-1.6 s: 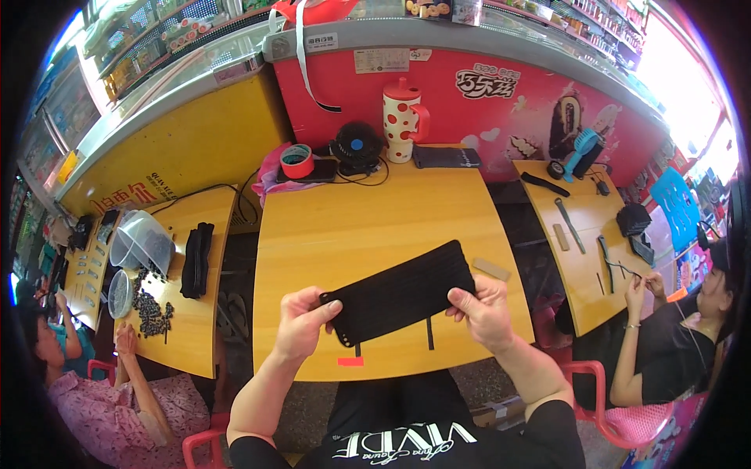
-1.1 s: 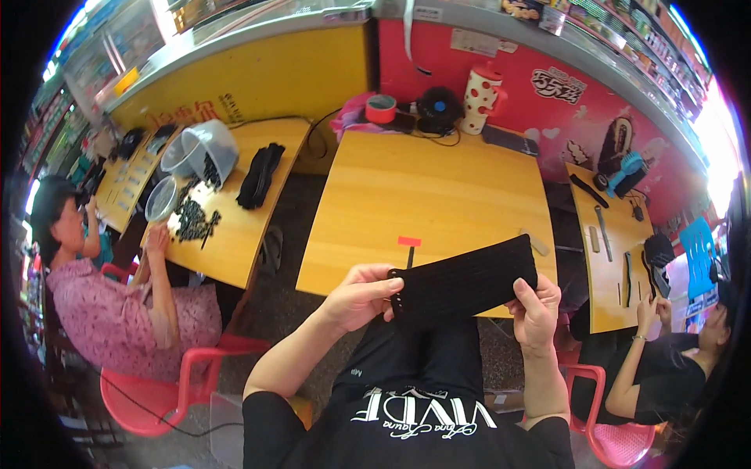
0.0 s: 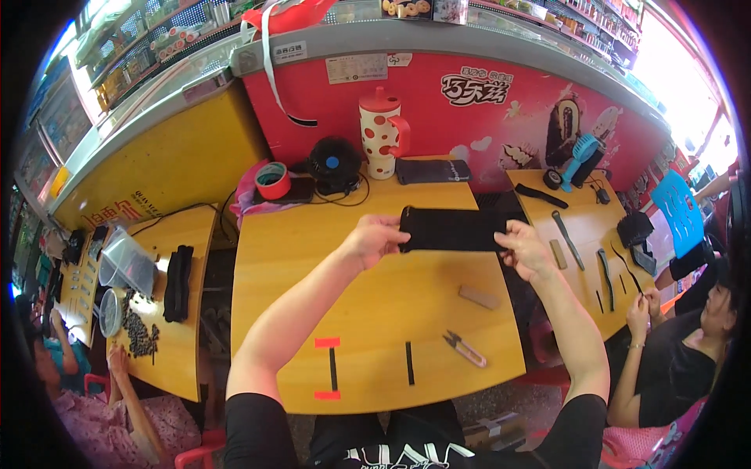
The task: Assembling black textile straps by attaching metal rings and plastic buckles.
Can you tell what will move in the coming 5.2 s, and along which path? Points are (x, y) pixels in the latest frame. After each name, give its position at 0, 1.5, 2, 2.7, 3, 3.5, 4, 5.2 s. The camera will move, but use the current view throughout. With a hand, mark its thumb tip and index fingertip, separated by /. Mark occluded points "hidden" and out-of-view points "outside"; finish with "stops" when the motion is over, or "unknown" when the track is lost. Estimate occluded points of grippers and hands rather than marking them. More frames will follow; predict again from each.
flat stack of black straps: (462, 230) (428, 169) (435, 168) stops
loose bundle of black and grey straps: (178, 283) (178, 283) (178, 283) (220, 322) (264, 384) (297, 407) (311, 424) (181, 301)
plain black strap: hidden hidden hidden hidden hidden hidden (312, 450) (373, 399)
left hand: (408, 233)/(411, 228) (404, 194)/(393, 180) (201, 287)/(174, 278) (206, 360)/(223, 320) (253, 419)/(269, 382) (288, 450)/(297, 408) (292, 468)/(314, 421) (231, 322)/(211, 304)
right hand: (495, 233)/(506, 234) (457, 170)/(463, 166) (502, 252)/(503, 237) (344, 380)/(337, 356) (289, 405)/(289, 381) (305, 413)/(306, 394) (339, 437)/(326, 417) (381, 413)/(386, 391)

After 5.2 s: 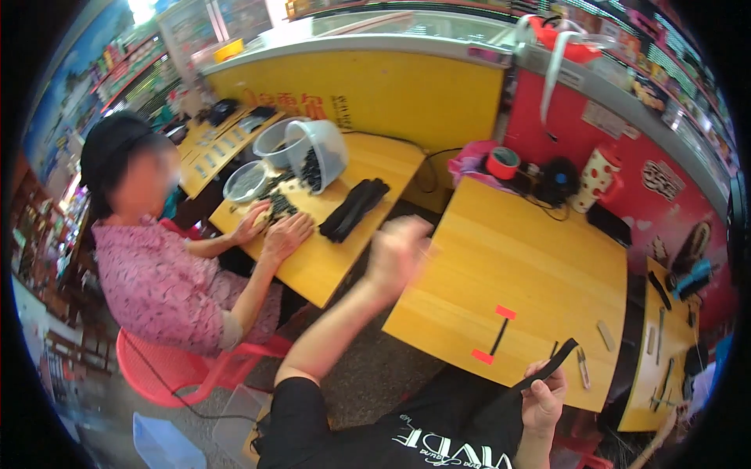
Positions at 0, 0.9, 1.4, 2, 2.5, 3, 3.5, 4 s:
loose bundle of black and grey straps: (353, 210) (353, 210) (353, 210) (353, 210) (353, 210) (359, 204) (422, 328) (480, 419)
plain black strap: (546, 366) (207, 228) hidden hidden (214, 223) (233, 216) (233, 216) hidden
left hand: (432, 256)/(420, 230) (210, 216)/(213, 218) (200, 214)/(204, 217) (236, 228)/(228, 230) (235, 232)/(232, 229) (366, 224)/(355, 180) (417, 346)/(442, 303) (479, 427)/(487, 383)
right hand: (537, 382)/(543, 367) (518, 383)/(526, 370) (530, 376)/(537, 367) (531, 380)/(539, 370) (529, 380)/(536, 371) (520, 373)/(525, 369) (489, 389)/(504, 357) (490, 410)/(508, 390)

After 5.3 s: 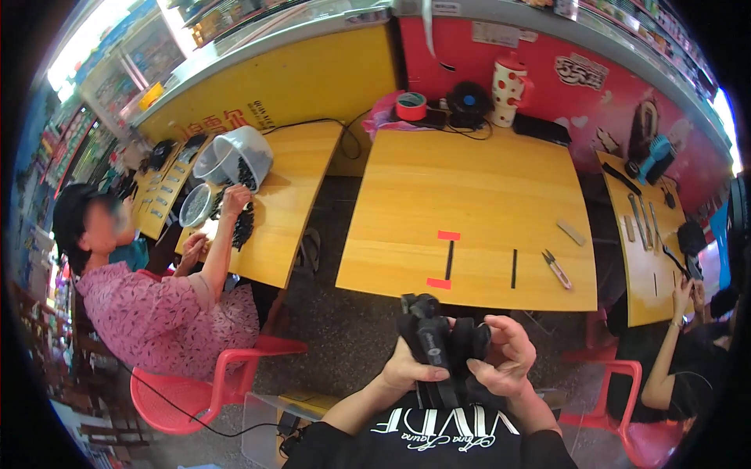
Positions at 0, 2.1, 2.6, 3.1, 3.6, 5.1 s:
loose bundle of black and grey straps: (437, 342) (287, 193) stops
grey strap with slotted ends: hidden (469, 373) (458, 344) (463, 361) (487, 363) (455, 336)
left hand: (442, 377)/(452, 326) (446, 404)/(464, 408) (441, 358)/(458, 343) (461, 385)/(465, 365) (466, 397)/(480, 396) (453, 304)/(467, 294)
right hand: (467, 368)/(486, 318) (488, 352)/(472, 355) (498, 339)/(485, 331) (489, 357)/(493, 354) (470, 379)/(481, 358) (466, 359)/(475, 344)

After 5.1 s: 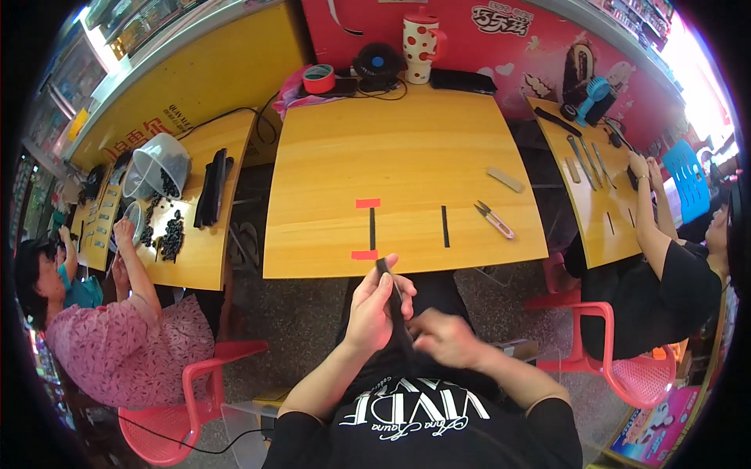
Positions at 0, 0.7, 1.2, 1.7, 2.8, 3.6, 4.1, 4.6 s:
grey strap with slotted ends: (395, 311) (403, 327) (402, 323) (401, 330) (405, 337) stops
pink thread snips: (495, 220) (482, 207) (458, 177) (466, 181) (434, 299) stops
left hand: (384, 278)/(399, 264) (408, 303)/(424, 292) (410, 301)/(418, 301) (405, 302)/(418, 297) (406, 299)/(426, 295) (404, 298)/(424, 293) (407, 306)/(424, 300) (408, 307)/(424, 299)
right hand: (414, 333)/(421, 315) (479, 212)/(475, 206) (460, 187)/(456, 179) (461, 181)/(460, 178) (435, 311)/(439, 286) (434, 314)/(437, 287) stops

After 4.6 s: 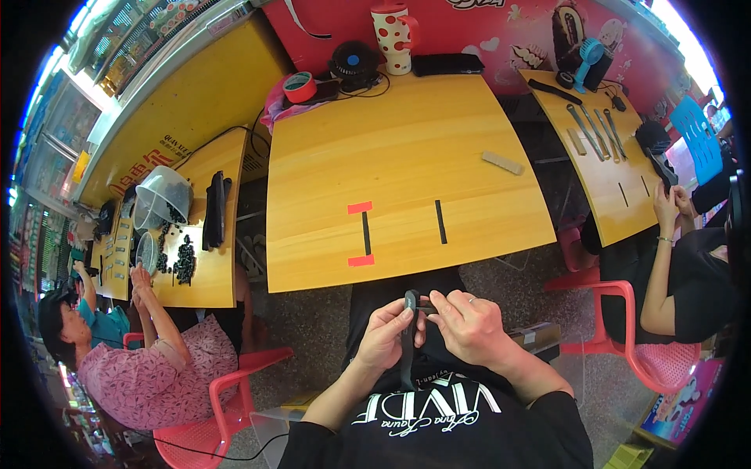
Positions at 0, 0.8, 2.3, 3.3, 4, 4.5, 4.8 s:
grey strap with slotted ends: (407, 340) (410, 341) (406, 336) (407, 330) (406, 331) (405, 318) (406, 314)
pink thread snips: (432, 305) (435, 307) (579, 168) (431, 312) (430, 313) (429, 314) hidden
left hand: (408, 309)/(426, 300) (412, 311)/(426, 308) (411, 347)/(414, 352) (404, 319)/(420, 306) (407, 320)/(419, 306) (409, 320)/(416, 306) (410, 319)/(413, 301)
right hand: (438, 319)/(436, 294) (441, 321)/(439, 295) (557, 187)/(559, 180) (432, 317)/(432, 317) (433, 314)/(430, 328) (429, 319)/(433, 320) (424, 316)/(439, 311)

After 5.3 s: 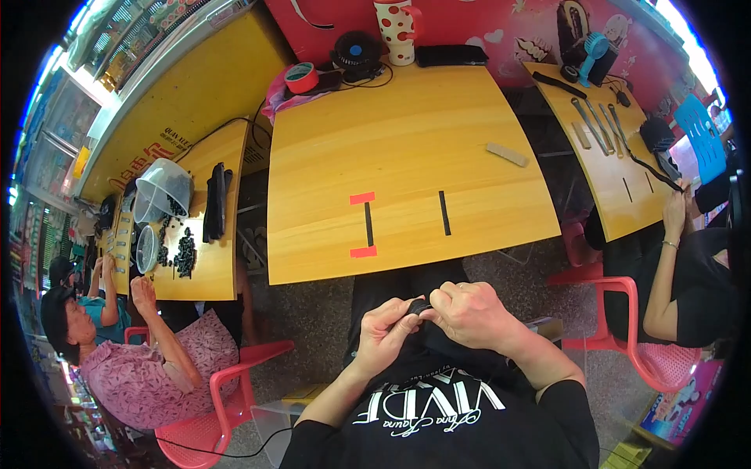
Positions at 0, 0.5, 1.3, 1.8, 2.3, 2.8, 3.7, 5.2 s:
grey strap with slotted ends: (414, 310) (410, 331) (403, 339) (378, 318) (297, 287) (397, 205) (391, 175) (402, 275)
black strap with white logo: (422, 306) (417, 324) (415, 321) (396, 348) (407, 242) (400, 120) (397, 111) (397, 111)
pink thread snips: hidden hidden hidden hidden hidden hidden (427, 83) (421, 269)
left hand: (415, 317)/(423, 304) (401, 300)/(419, 304) (404, 313)/(420, 310) (353, 280)/(373, 286) (276, 231)/(293, 208) (411, 150)/(418, 151) (397, 124)/(405, 127) (435, 289)/(435, 279)
right hand: (425, 313)/(446, 307) (419, 336)/(445, 329) (415, 333)/(431, 313) (407, 367)/(433, 353) (442, 208)/(481, 197) (394, 91)/(404, 91) (412, 91)/(423, 89) (441, 289)/(427, 259)

